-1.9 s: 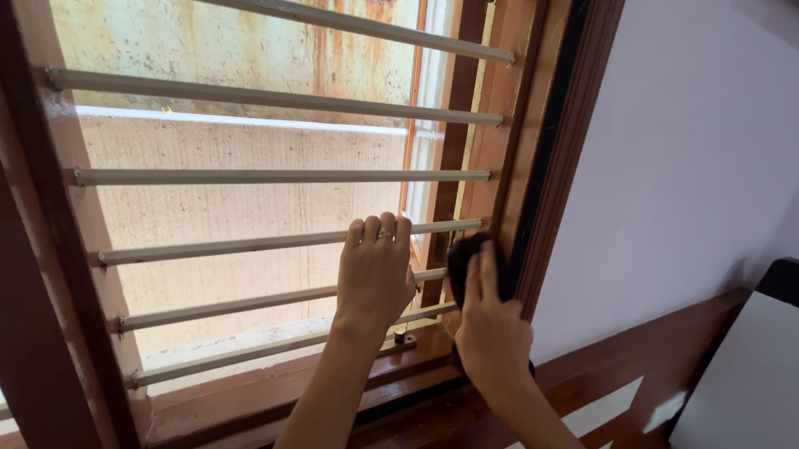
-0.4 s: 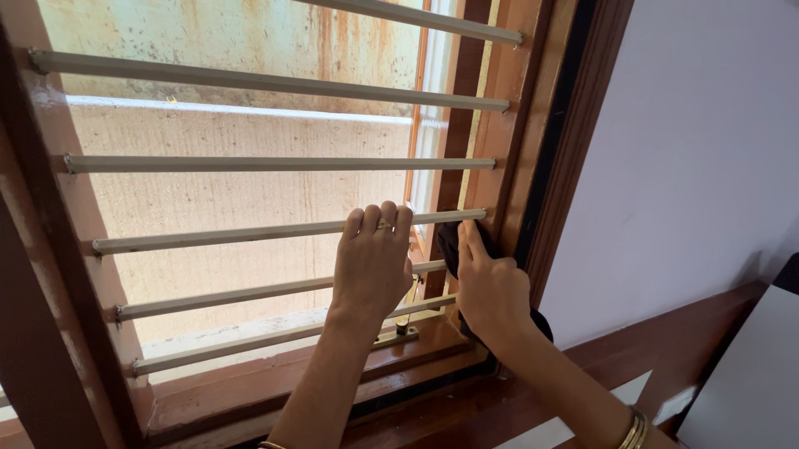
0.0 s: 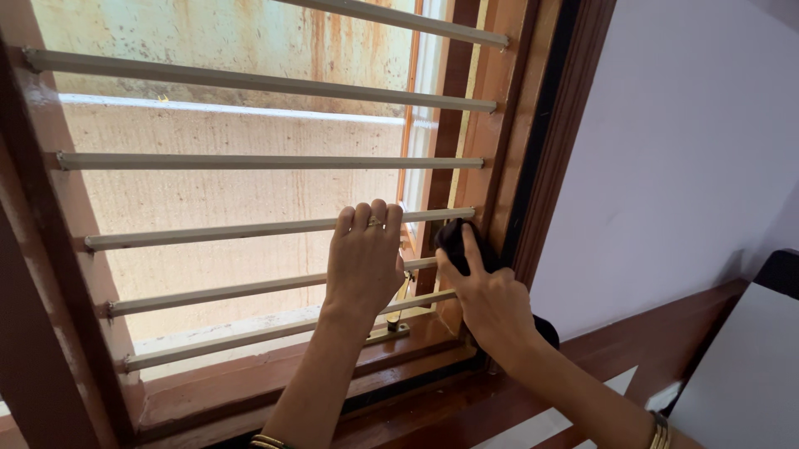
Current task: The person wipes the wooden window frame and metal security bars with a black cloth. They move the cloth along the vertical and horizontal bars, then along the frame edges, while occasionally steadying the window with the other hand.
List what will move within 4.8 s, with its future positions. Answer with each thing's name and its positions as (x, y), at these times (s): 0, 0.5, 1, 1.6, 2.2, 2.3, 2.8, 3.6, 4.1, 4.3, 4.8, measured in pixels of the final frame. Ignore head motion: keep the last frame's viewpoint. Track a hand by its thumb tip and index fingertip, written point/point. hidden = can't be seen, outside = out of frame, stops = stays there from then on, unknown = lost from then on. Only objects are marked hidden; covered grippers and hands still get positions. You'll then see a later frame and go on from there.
black cloth: (456, 246) (465, 244) (453, 239) (460, 285) (458, 285) (448, 276) (469, 300) (457, 325) (456, 319) (473, 338) (480, 277)
left hand: (393, 254)/(389, 208) (396, 260)/(391, 212) (399, 261)/(391, 211) (400, 308)/(395, 253) (396, 308)/(396, 251) (395, 309)/(396, 251) (397, 312)/(395, 252) (389, 315)/(395, 254) (389, 312)/(401, 253) (400, 315)/(401, 253) (402, 309)/(402, 247)
right hand: (477, 288)/(445, 248) (474, 282)/(466, 248) (459, 282)/(453, 229) (471, 318)/(454, 279) (472, 322)/(458, 281) (459, 300)/(452, 266) (496, 350)/(472, 300) (478, 368)/(461, 329) (472, 352)/(464, 325) (498, 380)/(491, 355) (477, 309)/(491, 258)

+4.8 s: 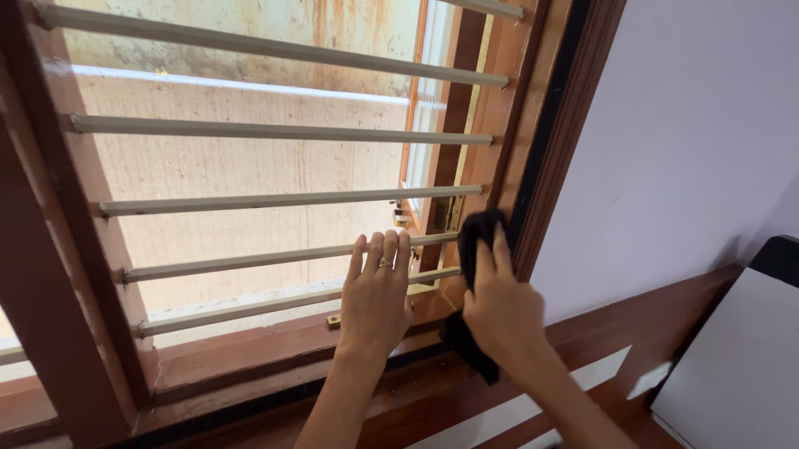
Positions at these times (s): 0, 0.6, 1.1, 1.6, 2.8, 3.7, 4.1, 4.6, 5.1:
black cloth: (477, 264) (583, 179) outside (676, 56) (561, 223) (556, 288) (463, 369) (350, 263) outside
left hand: (399, 293)/(401, 232) (446, 128)/(463, 44) outside (470, 1)/outside (416, 250)/(409, 179) (385, 302)/(369, 256) (363, 305)/(360, 280) (282, 246)/(266, 251) unknown
right hand: (472, 295)/(488, 246) (617, 187)/(591, 159) outside (570, 50)/(563, 61) (500, 204)/(509, 203) (494, 252)/(490, 235) (450, 326)/(461, 315) (355, 262)/(346, 242) outside

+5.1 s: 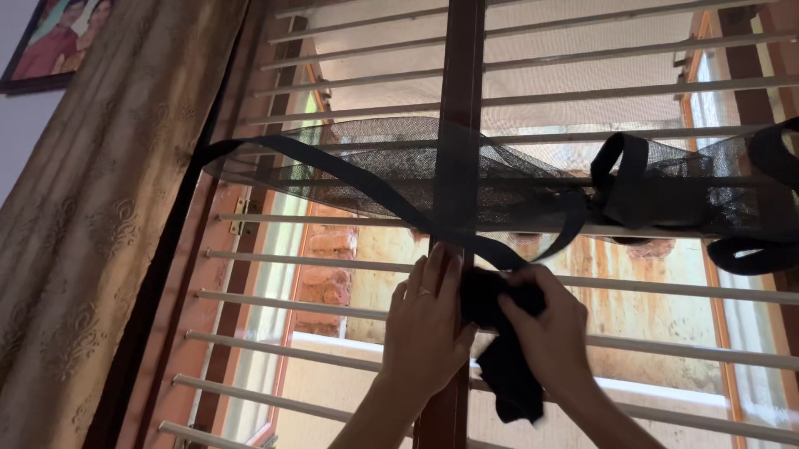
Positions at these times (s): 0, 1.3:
black cloth: (502, 331) (459, 390)
left hand: (466, 325)/(451, 256) (419, 300)/(426, 260)
right hand: (502, 299)/(509, 284) (452, 351)/(458, 325)

